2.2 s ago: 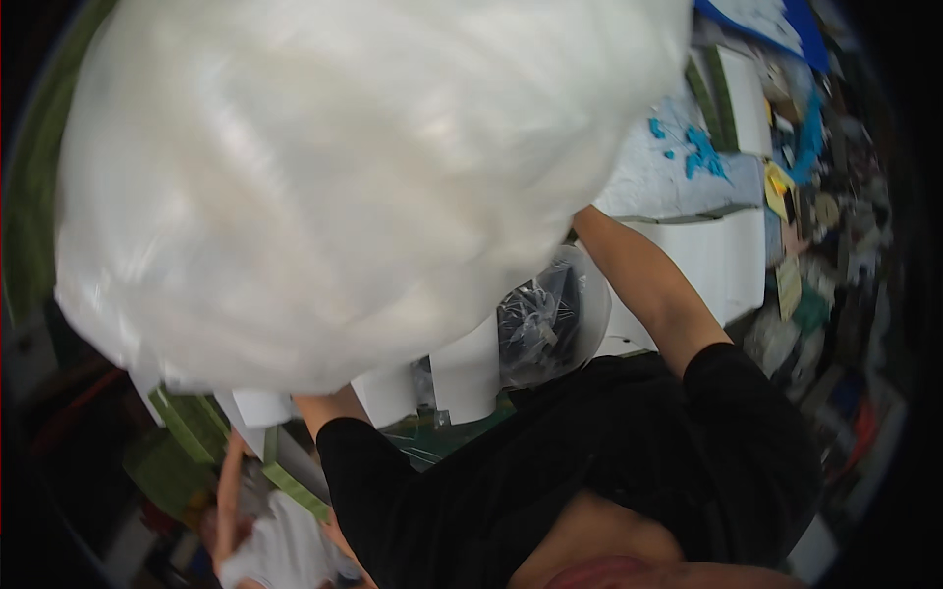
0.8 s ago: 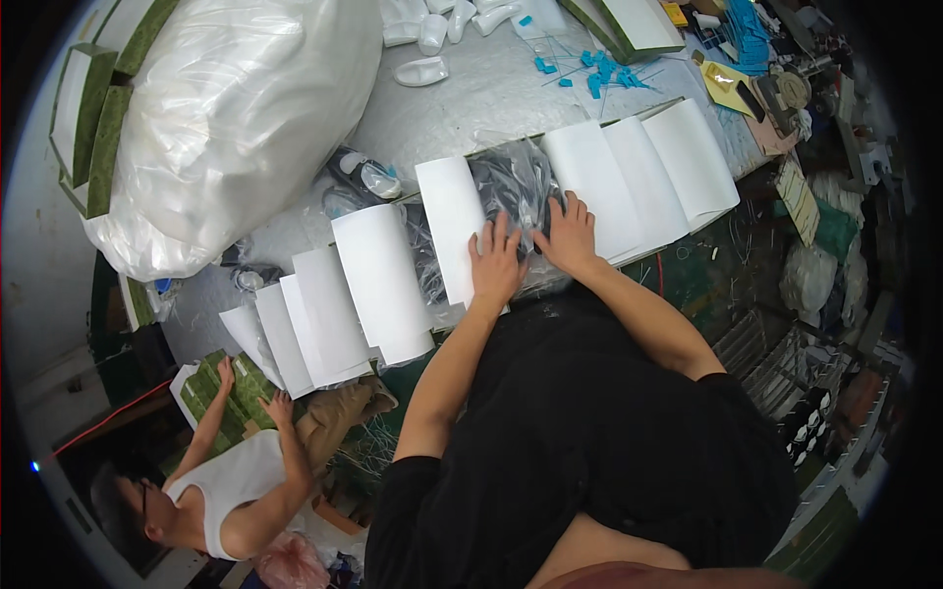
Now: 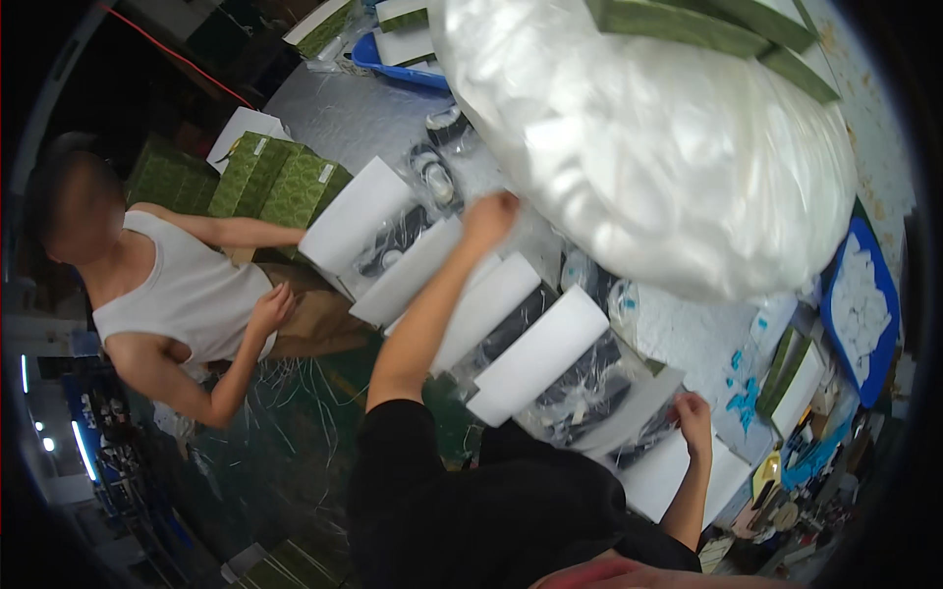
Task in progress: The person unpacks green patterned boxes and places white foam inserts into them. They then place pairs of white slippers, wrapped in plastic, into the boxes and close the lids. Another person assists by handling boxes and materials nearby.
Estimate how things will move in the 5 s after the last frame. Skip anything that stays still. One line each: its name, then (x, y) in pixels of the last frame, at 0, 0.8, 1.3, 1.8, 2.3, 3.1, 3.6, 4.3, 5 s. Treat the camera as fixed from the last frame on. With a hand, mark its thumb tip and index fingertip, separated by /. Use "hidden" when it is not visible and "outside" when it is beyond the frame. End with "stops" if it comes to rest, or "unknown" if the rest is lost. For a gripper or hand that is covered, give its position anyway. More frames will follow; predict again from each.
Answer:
black and white shoe in plastic bag: (433, 177) (433, 177) (435, 175) (430, 172) (435, 185) (332, 285) (740, 335) (701, 317) (701, 317)
black and white shoe in plastic bag: (449, 128) (487, 182) (485, 192) (474, 185) (472, 196) (361, 326) (739, 355) (720, 335) (720, 335)
black and white shoe in plastic bag: (581, 275) hidden hidden hidden hidden (731, 350) (743, 378) stops
black and white shoe in plastic bag: (622, 302) hidden hidden hidden hidden (756, 340) (760, 383) (758, 392) (758, 392)
green shoebox with white paper lining: (684, 472) (684, 472) (684, 472) (684, 472) (684, 472) (684, 472) (684, 472) (682, 474) (658, 455)
left hand: (523, 208)/(520, 210) (481, 198)/(469, 194) (468, 197)/(456, 192) (452, 188)/(446, 191) (458, 210)/(444, 211) (333, 311)/(339, 310) (730, 374)/(717, 366) (713, 490)/(718, 484) (641, 468)/(641, 454)
right hand: (673, 398)/(671, 404) (626, 301)/(636, 290) (610, 295)/(624, 282) (592, 282)/(609, 271) (575, 276)/(591, 266) (752, 361)/(761, 361) (744, 393)/(755, 389) (675, 473)/(670, 472) (637, 495)/(650, 476)

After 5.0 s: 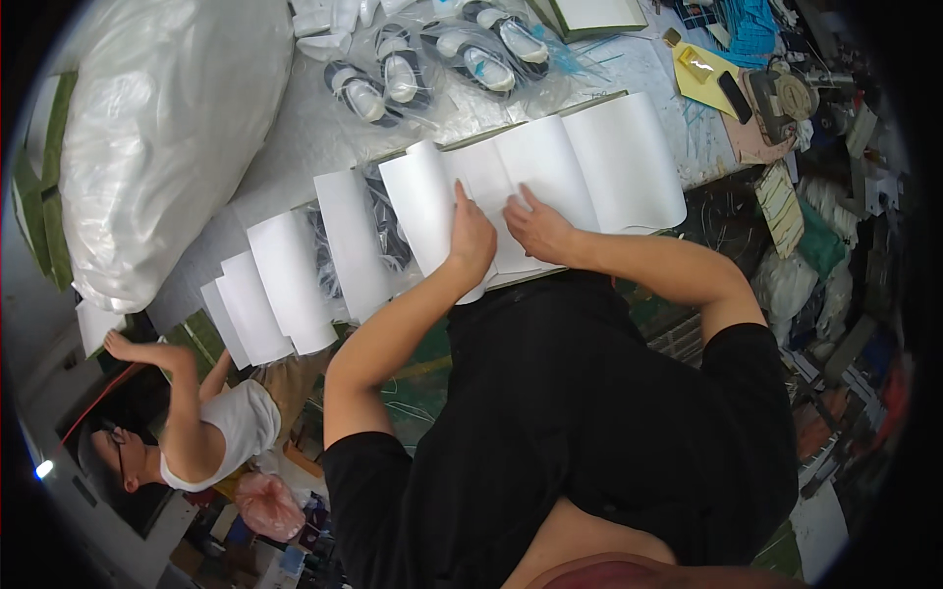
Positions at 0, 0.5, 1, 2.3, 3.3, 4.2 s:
black and white shoe in plastic bag: (474, 60) (474, 60) (474, 60) (464, 184) (471, 172) hidden
black and white shoe in plastic bag: (510, 35) (510, 35) (501, 30) (523, 185) stops
green shoebox with white paper lining: (494, 206) (500, 209) (498, 192) (474, 192) (510, 186) (505, 185)
left hand: (482, 239)/(473, 227) (488, 249)/(482, 232) (466, 222)/(467, 206) (459, 236)/(433, 205) (502, 161)/(495, 136) (588, 171)/(563, 135)
right hand: (530, 255)/(523, 226) (571, 222)/(569, 202) (524, 78)/(519, 62) (524, 212)/(545, 181) (626, 175)/(644, 153) (527, 78)/(527, 62)

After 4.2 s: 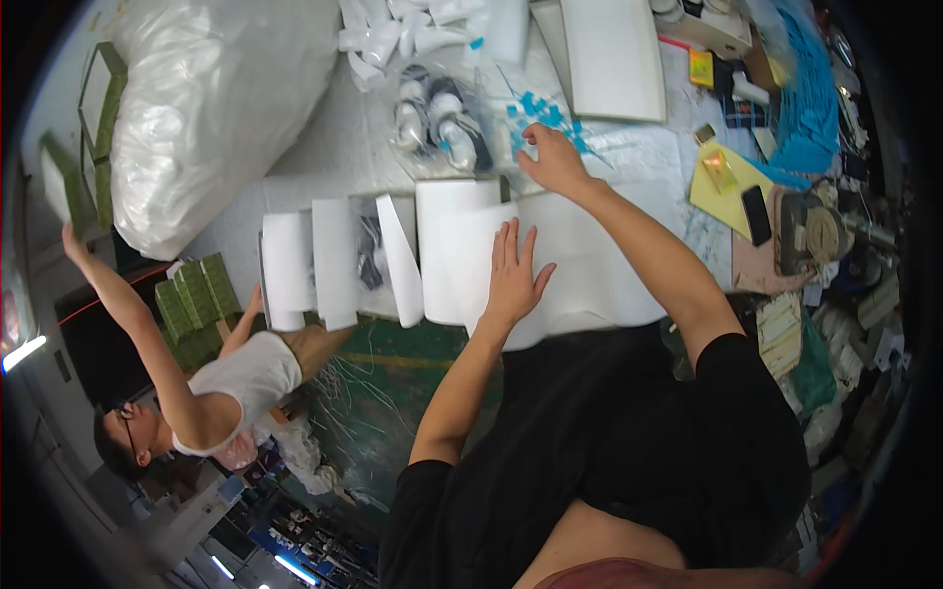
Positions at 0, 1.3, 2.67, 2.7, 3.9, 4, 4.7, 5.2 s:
black and white shoe in plastic bag: (413, 110) (395, 176) (585, 240) (585, 240) hidden hidden hidden hidden
black and white shoe in plastic bag: (458, 127) (615, 218) (601, 233) (601, 233) hidden hidden hidden hidden
green shoebox with white paper lining: (458, 250) (458, 250) (458, 250) (458, 250) (458, 250) (458, 250) (458, 250) (484, 253)
green shoebox with white paper lining: (572, 268) (512, 272) (598, 241) (597, 240) (549, 251) (568, 261) (565, 286) (565, 286)
green patterned box lid: (611, 59) (611, 59) (611, 59) (611, 59) (598, 248) (571, 240) (575, 253) (575, 253)
green patterned box lid: hidden hidden hidden hidden (576, 81) (576, 81) (586, 57) (645, 83)
left hand: (546, 264)/(530, 226) (298, 190)/(315, 173) (565, 292)/(562, 264) (564, 278)/(557, 250) (551, 272)/(534, 257) (537, 275)/(532, 263) (550, 313)/(543, 302) (492, 302)/(449, 314)
right hand: (517, 158)/(525, 140) (639, 222)/(604, 204) (666, 230)/(667, 204) (657, 232)/(656, 202) (596, 175)/(577, 145) (568, 170)/(558, 146) (617, 124)/(621, 114) (724, 132)/(741, 69)

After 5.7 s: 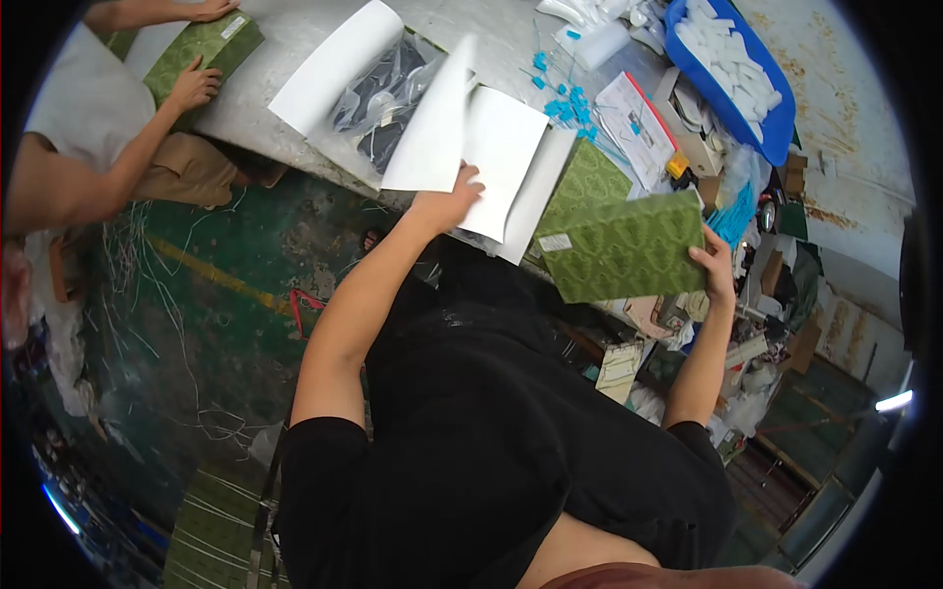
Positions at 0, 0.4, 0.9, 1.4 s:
green shoebox with white paper lining: (501, 169) (485, 186) stops
green patterned box lid: (622, 247) (570, 179) (520, 210) (483, 173)
left hand: (471, 214)/(478, 193) (464, 211)/(460, 163) (465, 199)/(458, 153) (444, 216)/(412, 191)
right hand: (692, 250)/(691, 219) (642, 160)/(631, 155) (565, 154)/(550, 135) (492, 122)/(520, 125)

